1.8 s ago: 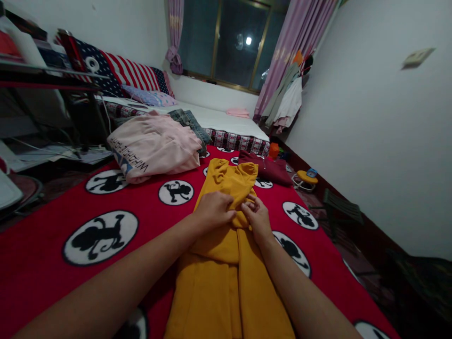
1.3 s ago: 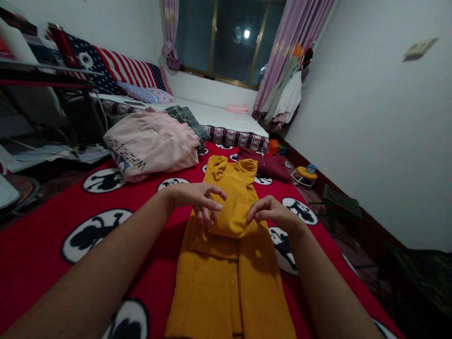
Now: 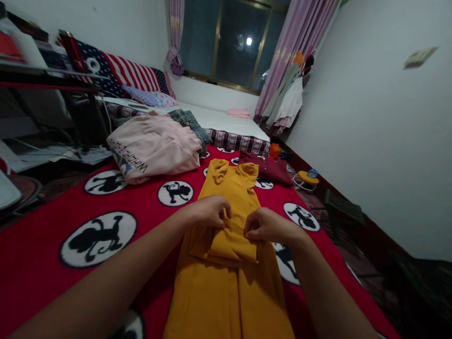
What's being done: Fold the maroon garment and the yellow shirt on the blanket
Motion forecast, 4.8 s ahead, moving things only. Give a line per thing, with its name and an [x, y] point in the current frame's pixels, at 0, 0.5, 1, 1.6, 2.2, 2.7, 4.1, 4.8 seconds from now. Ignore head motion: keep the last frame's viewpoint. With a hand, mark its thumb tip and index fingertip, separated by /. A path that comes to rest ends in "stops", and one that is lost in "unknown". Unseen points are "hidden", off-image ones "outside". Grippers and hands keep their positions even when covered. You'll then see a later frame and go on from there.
yellow shirt: [229, 241] [228, 242] [228, 240] [228, 244] [232, 199] [229, 206] [248, 158] [242, 196]
left hand: [221, 226]/[229, 219] [243, 221]/[243, 207] [208, 222]/[218, 218] [201, 242]/[217, 245] [211, 190]/[209, 185] [206, 202]/[206, 198] [225, 149]/[208, 124] [220, 194]/[221, 191]
right hand: [248, 238]/[245, 239] [239, 221]/[241, 217] [270, 244]/[259, 235] [249, 246]/[236, 239] [255, 201]/[253, 199] [258, 203]/[259, 195] [275, 161]/[283, 150] [259, 193]/[258, 187]

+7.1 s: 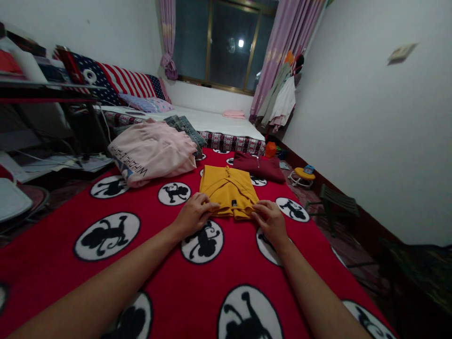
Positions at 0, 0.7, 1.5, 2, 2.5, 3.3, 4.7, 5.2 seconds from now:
yellow shirt: [228, 192] [225, 186] [219, 181] [225, 168] [258, 144] [255, 156] [256, 152] [256, 152]
pink printed sweatshirt: [153, 152] [153, 152] [153, 152] [153, 152] [153, 152] [153, 152] [156, 153] [159, 139]
left hand: [212, 211]/[219, 205] [214, 208]/[211, 215] [211, 203]/[213, 210] [198, 192]/[202, 187] [201, 194]/[204, 189] [206, 200]/[207, 195] [133, 158]/[123, 160] [141, 105]/[140, 107]
right hand: [252, 212]/[252, 207] [258, 193]/[258, 199] [226, 180]/[227, 174] [232, 150]/[230, 145] [267, 136]/[272, 134] [236, 162]/[241, 155] [227, 200]/[228, 193] [230, 192]/[233, 188]

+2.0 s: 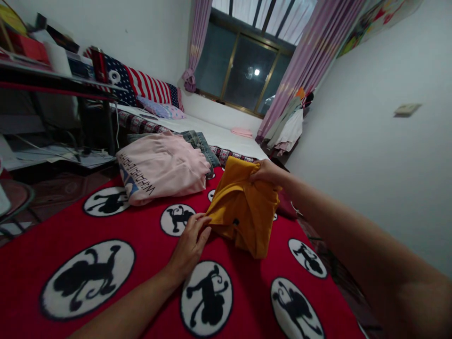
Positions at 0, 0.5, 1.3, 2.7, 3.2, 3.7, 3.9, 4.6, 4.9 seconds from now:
yellow shirt: [244, 203] [274, 175] [271, 190] [285, 198] stops
pink printed sweatshirt: [164, 167] [164, 167] [164, 167] [166, 167] [177, 160] [230, 257] [225, 256] [250, 224] [259, 246]
left hand: [209, 227]/[213, 220] [211, 229]/[213, 220] [215, 236]/[216, 228] [140, 170]/[129, 171] [168, 124]/[166, 124] [254, 304]/[253, 299] [226, 229]/[224, 209] [192, 191]/[189, 189] [156, 182]/[158, 176]
right hand: [250, 181]/[248, 174] [284, 168]/[289, 167] [246, 188]/[252, 182] [235, 235]/[237, 226] [242, 228]/[243, 222] unknown

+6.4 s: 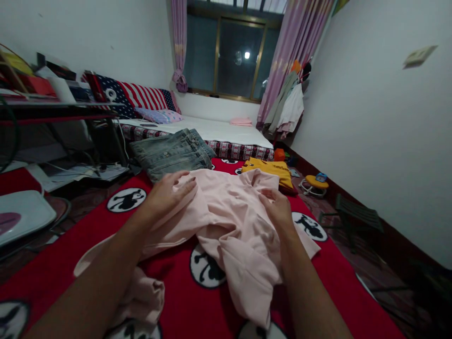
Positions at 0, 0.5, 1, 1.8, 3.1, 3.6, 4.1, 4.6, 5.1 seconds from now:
pink printed sweatshirt: [222, 221] [225, 225] [225, 242] [233, 249] [231, 220] [218, 253] [214, 251] [212, 247] [222, 242]
left hand: [194, 184]/[189, 173] [203, 206]/[187, 183] [202, 206]/[195, 191] [200, 205]/[199, 189] [161, 197]/[165, 199] [151, 209]/[161, 211] [171, 195]/[172, 194] [160, 182]/[162, 179] [219, 216]/[217, 202]
right hand: [258, 197]/[259, 192] [255, 213]/[256, 211] [233, 211]/[240, 206] [287, 220]/[284, 224] [304, 241]/[292, 234] [273, 228]/[266, 224] [249, 226]/[245, 227] [249, 225]/[245, 226] [255, 216]/[254, 205]

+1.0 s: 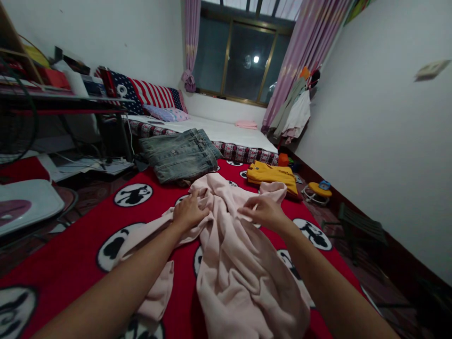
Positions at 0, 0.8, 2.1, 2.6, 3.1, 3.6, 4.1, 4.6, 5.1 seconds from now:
pink printed sweatshirt: [230, 245] [238, 252] [238, 223] [223, 255] [217, 253] [215, 249] [225, 244] [225, 240] [225, 238]
left hand: [207, 207]/[201, 191] [206, 206]/[206, 190] [172, 195]/[174, 197] [159, 206]/[168, 209] [179, 193]/[178, 192] [168, 180]/[170, 177] [224, 218]/[221, 203] [223, 217]/[221, 202] [205, 190]/[199, 171]
right hand: [239, 214]/[246, 210] [293, 227]/[289, 230] [311, 249]/[298, 241] [280, 234]/[272, 229] [254, 229]/[250, 231] [254, 229]/[249, 230] [259, 220]/[259, 209] [242, 194]/[245, 187] [269, 188]/[269, 191]

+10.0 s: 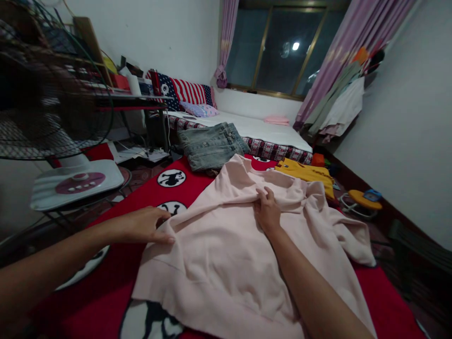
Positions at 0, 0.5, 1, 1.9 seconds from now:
pink printed sweatshirt: [247, 245] [267, 249] [267, 244] [270, 229]
left hand: [173, 238]/[168, 233] [243, 278]/[242, 265] [244, 204]/[245, 194] [244, 206]/[244, 197]
right hand: [259, 203]/[256, 190] [288, 183]/[285, 174] [291, 202]/[302, 190] [243, 179]/[241, 174]

